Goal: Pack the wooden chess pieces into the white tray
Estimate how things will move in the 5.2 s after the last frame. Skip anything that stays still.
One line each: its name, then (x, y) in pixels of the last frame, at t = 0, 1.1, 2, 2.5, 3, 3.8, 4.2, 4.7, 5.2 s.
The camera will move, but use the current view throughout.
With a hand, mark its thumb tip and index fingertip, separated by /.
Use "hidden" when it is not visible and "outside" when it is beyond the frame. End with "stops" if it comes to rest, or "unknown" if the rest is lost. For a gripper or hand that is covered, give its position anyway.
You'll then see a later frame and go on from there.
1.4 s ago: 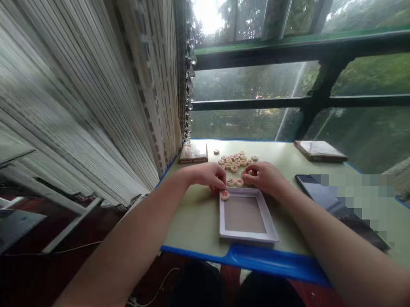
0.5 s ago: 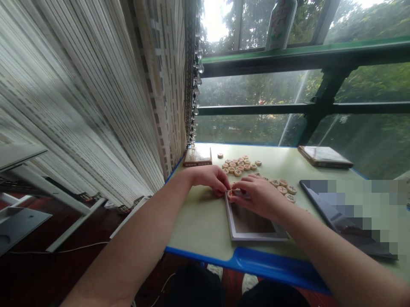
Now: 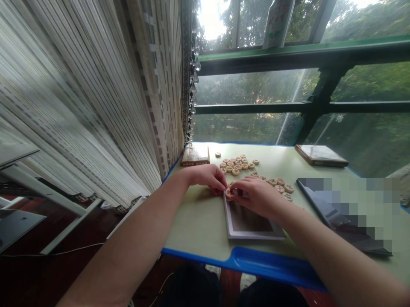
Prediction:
round wooden chess piece with red character: hidden hidden hidden (249, 179) (251, 177) (241, 206) (236, 208) (234, 206) (233, 206)
right hand: (231, 196)/(235, 197) (232, 195)/(234, 197) (252, 179)/(249, 180) (250, 175)/(248, 174) (251, 180)/(248, 178) (247, 207)/(247, 207) (242, 208)/(241, 207) (242, 206)/(243, 207) (246, 200)/(246, 203)

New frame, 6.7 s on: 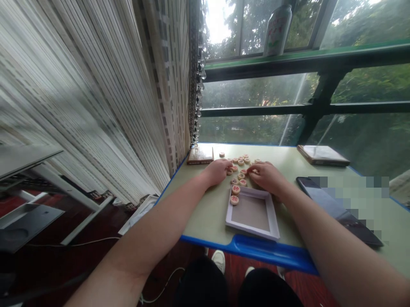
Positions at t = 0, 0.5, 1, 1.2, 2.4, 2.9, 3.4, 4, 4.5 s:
round wooden chess piece with red 炮: hidden hidden hidden hidden (246, 177) (237, 188) (235, 199) stops
left hand: (225, 170)/(233, 170) (222, 170)/(231, 168) (220, 170)/(229, 169) (221, 167)/(229, 166) (230, 184)/(232, 190) (231, 184)/(231, 189) (229, 185)/(227, 190) (227, 184)/(228, 190) (226, 162)/(230, 164)
right hand: (250, 173)/(246, 173) (250, 174)/(249, 174) (249, 177)/(248, 175) (250, 174)/(248, 170) (248, 177)/(246, 176) (238, 193)/(235, 190) (236, 203)/(232, 197) (238, 201)/(232, 200) (275, 176)/(272, 171)

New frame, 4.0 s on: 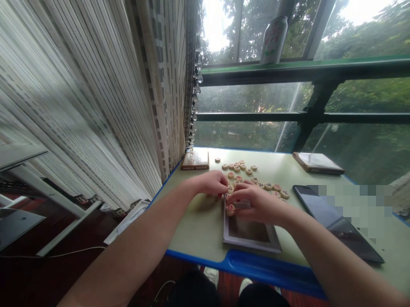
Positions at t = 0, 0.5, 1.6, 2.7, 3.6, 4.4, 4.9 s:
round wooden chess piece with red character: hidden (276, 206) (276, 206) (237, 230) (234, 233) (233, 227) (233, 226)
left hand: (223, 192)/(224, 199) (223, 168)/(227, 170) (225, 176)/(228, 179) (222, 194)/(224, 193) (219, 197)/(226, 199) (221, 198)/(226, 201) (221, 195)/(225, 201)
right hand: (235, 212)/(228, 211) (273, 184)/(269, 178) (280, 210)/(277, 205) (242, 234)/(241, 235) (234, 237)/(242, 234) (234, 230)/(242, 234) (233, 229)/(244, 234)

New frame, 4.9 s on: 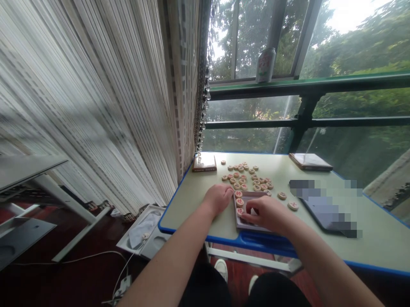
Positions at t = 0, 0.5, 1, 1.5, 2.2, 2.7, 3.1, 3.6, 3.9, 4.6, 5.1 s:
left hand: (229, 189)/(233, 195) (229, 189)/(232, 195) (229, 190)/(233, 195) (228, 190)/(232, 195) (227, 189)/(230, 195) (226, 183)/(230, 185) (222, 178)/(225, 182) (226, 184)/(229, 190) (226, 184)/(230, 190) (224, 184)/(225, 190) (229, 163)/(230, 167)
right hand: (242, 214)/(250, 218) (243, 214)/(249, 217) (244, 207)/(238, 205) (243, 205)/(238, 205) (272, 188)/(270, 190) (283, 207)/(275, 199) (278, 202)/(271, 198) (262, 210)/(262, 210) (258, 189)/(254, 187) (253, 182)/(248, 179) (249, 182)/(246, 180)

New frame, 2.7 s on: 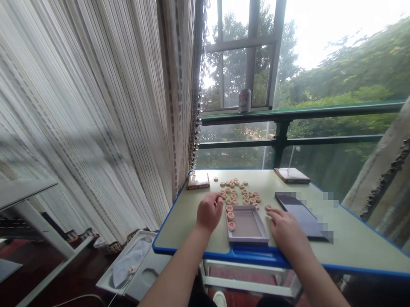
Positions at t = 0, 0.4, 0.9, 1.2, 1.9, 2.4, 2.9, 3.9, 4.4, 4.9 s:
left hand: (220, 198)/(224, 200) (216, 194)/(220, 198) (220, 199)/(224, 205) (221, 200)/(224, 205) (219, 200)/(220, 205) (222, 179)/(224, 183) (224, 187)/(226, 186) (231, 202)/(230, 207) (233, 203)/(231, 207) (235, 207)/(234, 206)
right hand: (273, 218)/(266, 212) (268, 214)/(262, 210) (253, 222)/(253, 222) (248, 202)/(245, 200) (245, 196)/(241, 194) (242, 196)/(239, 195) (241, 195)/(239, 196) (240, 199)/(240, 201) (243, 199)/(242, 201) (243, 200)/(242, 201)

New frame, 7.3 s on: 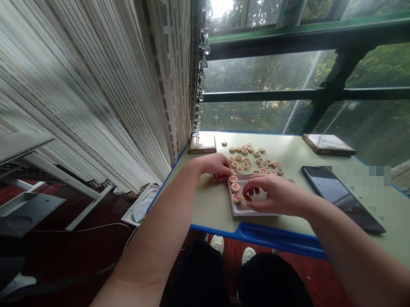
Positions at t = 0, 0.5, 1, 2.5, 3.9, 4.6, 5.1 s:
round wooden chess piece with red 车: (244, 200) (238, 197) (237, 196) (233, 194) stops
left hand: (233, 176)/(229, 177) (232, 176)/(229, 177) (231, 176)/(230, 177) (221, 153)/(221, 155) (225, 150)/(231, 152) (232, 152)/(237, 152) (230, 150)/(233, 153)
right hand: (247, 202)/(243, 200) (242, 200)/(236, 195) (239, 199)/(238, 199) (251, 174)/(242, 166) (246, 146)/(241, 145) (242, 148)/(237, 151) (252, 127)/(248, 128)

